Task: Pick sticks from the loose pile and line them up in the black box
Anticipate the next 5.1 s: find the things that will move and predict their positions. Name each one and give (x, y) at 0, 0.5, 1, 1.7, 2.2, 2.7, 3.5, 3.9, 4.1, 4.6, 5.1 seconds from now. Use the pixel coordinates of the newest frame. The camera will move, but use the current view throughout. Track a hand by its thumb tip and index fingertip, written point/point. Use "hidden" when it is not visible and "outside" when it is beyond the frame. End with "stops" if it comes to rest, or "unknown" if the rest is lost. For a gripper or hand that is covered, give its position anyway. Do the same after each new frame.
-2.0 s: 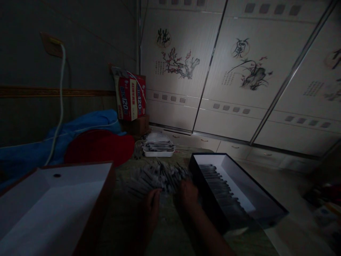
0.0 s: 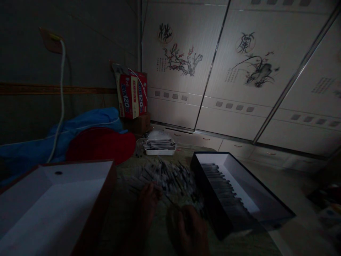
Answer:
bunch of clear pen-like sticks: (155, 187) (163, 191) (159, 190) (160, 190) (167, 193) (170, 195) stops
left hand: (154, 186)/(154, 185) (170, 194)/(169, 195) (156, 190)/(156, 184) (164, 189)/(162, 189) (167, 192)/(167, 191) (171, 194)/(170, 194) stops
right hand: (179, 214)/(178, 218) (183, 211)/(181, 209) (193, 197)/(190, 198) (186, 194)/(181, 191) (179, 202)/(178, 199) (183, 201)/(180, 210) (182, 205)/(177, 207) (183, 208)/(179, 204) (181, 206)/(178, 204) (180, 206)/(177, 212) (179, 212)/(177, 207)

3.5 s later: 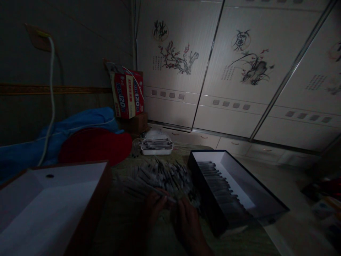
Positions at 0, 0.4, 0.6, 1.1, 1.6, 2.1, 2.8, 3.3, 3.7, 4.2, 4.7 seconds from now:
bunch of clear pen-like sticks: (166, 196) (166, 195) (166, 195) (166, 196) (165, 196) (169, 197) (182, 194) stops
left hand: (168, 195)/(167, 195) (168, 195)/(167, 195) (167, 194)/(166, 194) (168, 195)/(166, 195) (168, 195)/(167, 196) (172, 201)/(172, 201) (168, 192)/(172, 186) (167, 187)/(170, 189) (166, 192)/(171, 189) (170, 200)/(171, 194) (169, 191)/(170, 191)
right hand: (179, 204)/(174, 207) (179, 207)/(175, 204) (178, 206)/(174, 203) (176, 206)/(173, 211) (175, 211)/(174, 206) (175, 209)/(172, 196) (186, 201)/(183, 194) (185, 203)/(183, 195) stops

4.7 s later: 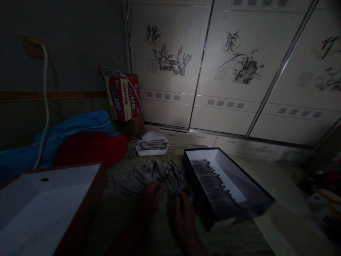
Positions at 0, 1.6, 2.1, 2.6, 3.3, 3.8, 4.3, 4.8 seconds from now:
bunch of clear pen-like sticks: (175, 192) (157, 200) (156, 203) (182, 182) (204, 164) hidden hidden hidden
bunch of clear pen-like sticks: hidden hidden hidden hidden hidden hidden (143, 189) (150, 191)
left hand: (162, 190)/(164, 189) (148, 187)/(152, 191) (149, 188)/(152, 193) (141, 186)/(147, 187) (143, 188)/(148, 188) (140, 188)/(145, 189) (141, 189)/(148, 190) (154, 190)/(154, 195)
right hand: (177, 200)/(177, 193) (160, 211)/(158, 215) (159, 211)/(156, 220) unknown

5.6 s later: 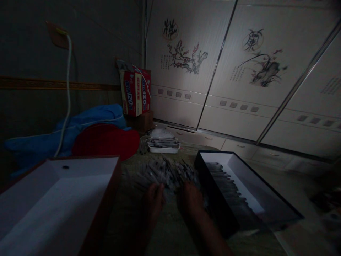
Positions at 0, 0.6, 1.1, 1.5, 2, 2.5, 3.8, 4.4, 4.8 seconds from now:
bunch of clear pen-like sticks: (160, 186) (161, 185) (160, 185) (161, 185) (163, 185) (163, 185) (175, 193) stops
left hand: (164, 183)/(163, 194) (159, 181)/(159, 184) (158, 182)/(157, 184) (161, 181)/(159, 183) (162, 183)/(162, 184) (163, 183)/(163, 184) (174, 190)/(174, 192) stops

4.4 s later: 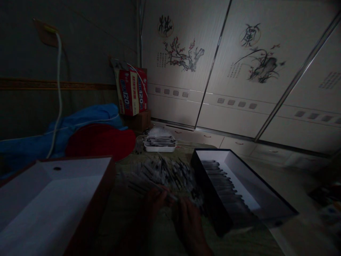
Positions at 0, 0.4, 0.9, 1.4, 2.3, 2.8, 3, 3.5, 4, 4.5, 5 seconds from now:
bunch of clear pen-like sticks: (169, 194) (169, 194) (168, 194) (169, 194) (160, 190) (157, 192) (161, 190) (177, 190) (180, 191) (180, 194) (179, 198)
left hand: (168, 190)/(168, 192) (168, 189)/(168, 192) (167, 188)/(167, 191) (168, 189)/(168, 192) (160, 183)/(163, 189) (157, 183)/(160, 188) (164, 188)/(166, 192) (169, 197)/(173, 192) (171, 200)/(175, 196) (171, 200)/(175, 196) (174, 202)/(176, 203)
right hand: (178, 205)/(176, 207) (177, 207)/(176, 204) (180, 204)/(176, 202) (180, 204)/(175, 208) (193, 200)/(188, 196) (195, 206)/(190, 199) (193, 204)/(188, 200) (195, 192)/(196, 193) (197, 192)/(195, 189) (195, 192)/(193, 191) (191, 193)/(188, 194)

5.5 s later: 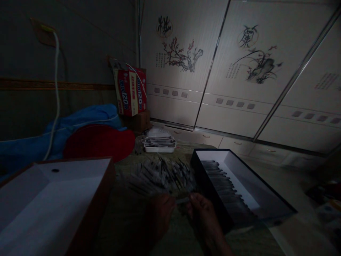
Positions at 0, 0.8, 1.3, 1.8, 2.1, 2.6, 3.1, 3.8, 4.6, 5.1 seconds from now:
bunch of clear pen-like sticks: (181, 201) (185, 203) (184, 202) (188, 192) (249, 178) (217, 175) (214, 173) hidden hidden hidden
left hand: (174, 205)/(176, 209) (179, 204)/(182, 223) (181, 207)/(184, 214) (178, 203)/(181, 198) (170, 195)/(171, 191) (164, 192)/(165, 188) (154, 188)/(156, 184) (141, 184)/(143, 180) (165, 189)/(166, 193) (156, 184)/(156, 191)
right hand: (191, 195)/(189, 203) (196, 193)/(190, 187) (196, 191)/(190, 190) unknown

